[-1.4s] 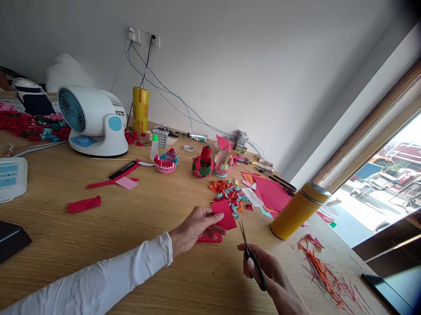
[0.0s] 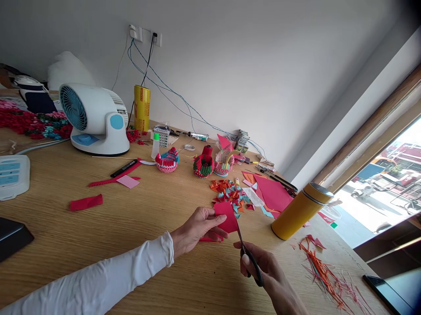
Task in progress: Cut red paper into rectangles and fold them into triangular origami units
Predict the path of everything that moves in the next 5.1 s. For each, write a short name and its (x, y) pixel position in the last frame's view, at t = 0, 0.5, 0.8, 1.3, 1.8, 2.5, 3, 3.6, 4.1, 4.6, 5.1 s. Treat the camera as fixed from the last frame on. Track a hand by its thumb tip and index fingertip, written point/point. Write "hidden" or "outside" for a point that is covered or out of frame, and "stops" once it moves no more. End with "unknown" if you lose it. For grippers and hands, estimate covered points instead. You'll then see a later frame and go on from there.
black-handled scissors: (246, 252) (246, 252) (246, 252) (247, 252) (249, 255) (253, 261) (271, 258) (276, 272) (294, 274) (280, 273) (281, 273)
small red paper rectangle: (226, 217) (226, 217) (228, 220) (231, 225) (234, 229) (239, 236) (232, 224) (197, 204) (195, 203) stops
small red paper rectangle: (210, 238) (210, 238) (210, 238) (210, 238) (210, 238) (210, 238) (210, 238) (210, 238) (210, 238) (210, 238) (201, 233)
left hand: (232, 217)/(232, 222) (232, 217)/(230, 225) (234, 220)/(231, 229) (238, 225)/(236, 232) (239, 229)/(238, 237) (245, 236)/(243, 244) (236, 225)/(232, 232) (202, 205)/(196, 210) (199, 204)/(196, 209) (200, 205)/(197, 211) (197, 202)/(195, 208)
right hand: (243, 254)/(234, 246) (242, 255)/(232, 248) (242, 253)/(232, 248) (241, 254)/(232, 246) (241, 259)/(233, 246) (246, 259)/(236, 250) (261, 260)/(260, 251) (272, 274)/(276, 274) (290, 269)/(301, 279) (285, 276)/(287, 280) (207, 242)/(203, 224)

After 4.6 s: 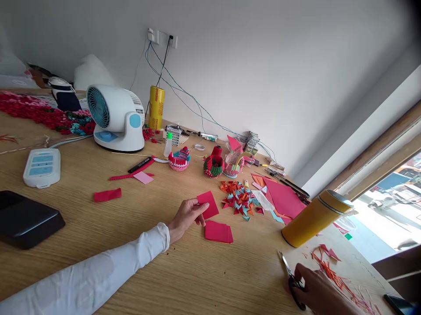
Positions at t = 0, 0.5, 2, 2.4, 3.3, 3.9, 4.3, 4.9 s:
small red paper rectangle: (207, 205) (205, 202) (199, 219) stops
small red paper rectangle: (218, 232) (217, 232) (226, 210) (221, 211) (224, 206) (226, 205) (229, 196) (229, 191)
left hand: (212, 204)/(209, 210) (210, 201)/(207, 207) (220, 207)/(217, 211) (216, 212)/(219, 207) (223, 203)/(220, 205) (222, 204)/(218, 207) (226, 193)/(220, 200) (227, 190)/(223, 195)
right hand: (296, 284)/(299, 289) (218, 242)/(214, 224) (227, 211)/(228, 200) (224, 216)/(224, 204) (231, 205)/(230, 200) (227, 206)/(226, 206) (234, 197)/(232, 193) (233, 195)/(235, 195)

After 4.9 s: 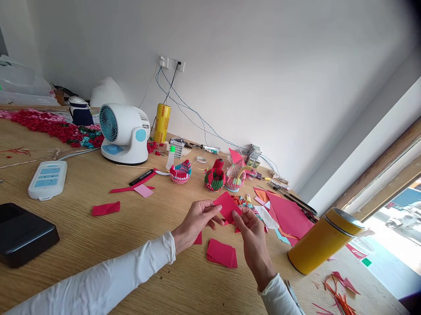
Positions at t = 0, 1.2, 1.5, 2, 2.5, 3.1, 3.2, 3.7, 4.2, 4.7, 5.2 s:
small red paper rectangle: (228, 208) (230, 209) (225, 226) (224, 232) (225, 232) (230, 217) (230, 215) (229, 205) (228, 207) (233, 213) (237, 219)
left hand: (227, 206)/(222, 211) (221, 201)/(225, 192) (218, 220)/(221, 221) (216, 229)/(219, 231) (215, 226)/(218, 233) (226, 213)/(221, 220) (226, 210)/(221, 218) (228, 202)/(223, 206) (231, 204)/(228, 206) (232, 212)/(225, 221) (232, 215)/(228, 212)
right hand: (233, 212)/(235, 211) (235, 215)/(234, 222) (235, 230)/(231, 232) (233, 237)/(229, 230) (234, 236)/(230, 228) (237, 219)/(237, 221) (237, 218)/(238, 220) (239, 210)/(237, 214) (238, 207)/(235, 207) (242, 208)/(242, 200) (247, 216)/(245, 220)

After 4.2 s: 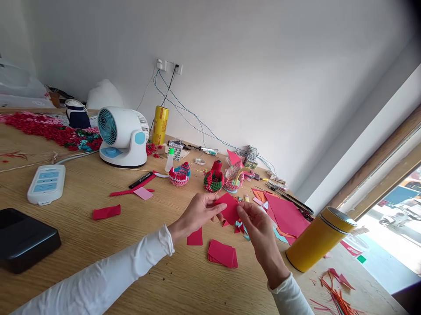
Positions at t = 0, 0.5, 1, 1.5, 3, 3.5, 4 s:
black-handled scissors: outside outside outside outside hidden hidden (278, 283)
small red paper rectangle: (228, 208) (233, 214) (236, 219) (224, 234) (230, 232) (233, 228) (233, 229)
left hand: (231, 205)/(228, 207) (232, 213)/(226, 221) (232, 215)/(228, 213) (219, 232)/(218, 230) (229, 220)/(223, 227) (231, 218)/(230, 224) (233, 218)/(226, 228)
right hand: (238, 208)/(235, 208) (242, 209)/(241, 201) (246, 217)/(244, 220) (232, 238)/(233, 240) (258, 269)/(257, 265) unknown

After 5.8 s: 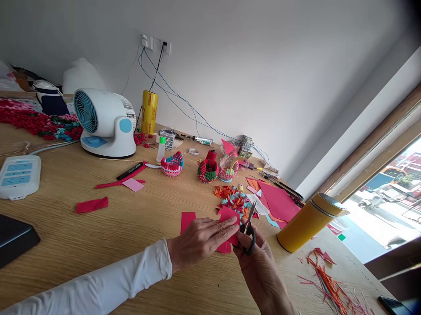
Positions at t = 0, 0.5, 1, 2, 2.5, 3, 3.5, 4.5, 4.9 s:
black-handled scissors: (248, 227) (246, 227) (242, 226) (251, 214) (251, 224) (251, 224) (254, 223) (252, 226) (252, 243)
small red paper rectangle: (229, 224) (227, 227) (223, 218) (232, 237) (232, 221) (231, 224) (232, 230) (228, 224) (225, 222)
left hand: (223, 237)/(241, 229) (234, 218)/(236, 220) (232, 215)/(231, 215) (229, 238)/(227, 241) (234, 223)/(232, 227) (234, 219)/(230, 230) (235, 224)/(233, 236) (235, 224)/(229, 227) (234, 220)/(225, 233)
right hand: (239, 233)/(243, 220) (236, 235)/(240, 221) (231, 235)/(236, 220) (243, 218)/(245, 210) (239, 229)/(245, 218) (240, 228)/(245, 219) (243, 227)/(249, 218) (240, 230)/(247, 220) (248, 245)/(240, 240)

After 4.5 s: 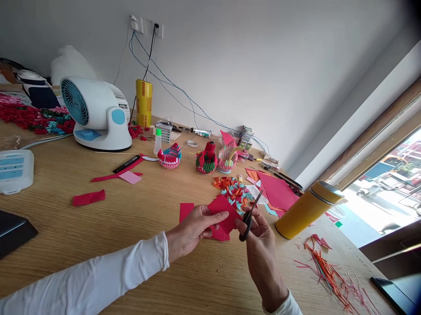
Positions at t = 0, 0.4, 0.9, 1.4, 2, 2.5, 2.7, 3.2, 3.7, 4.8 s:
black-handled scissors: (249, 215) (249, 232) (249, 247) (249, 246) (248, 245) (248, 244) (248, 243) (247, 243) (248, 247) (244, 245)
left hand: (232, 214)/(227, 217) (230, 210)/(222, 222) (233, 212)/(223, 224) (232, 213)/(225, 223) (231, 212)/(224, 224) (229, 212)/(221, 225) (230, 213)/(222, 226) (234, 215)/(223, 226) stops
right hand: (237, 219)/(244, 210) (245, 233)/(238, 229) (243, 253)/(237, 249) (244, 251)/(235, 245) (243, 249)/(234, 243) (242, 250)/(236, 244) (242, 249)/(234, 242) (241, 249)/(234, 242) (242, 252)/(234, 248) (238, 248)/(231, 243)

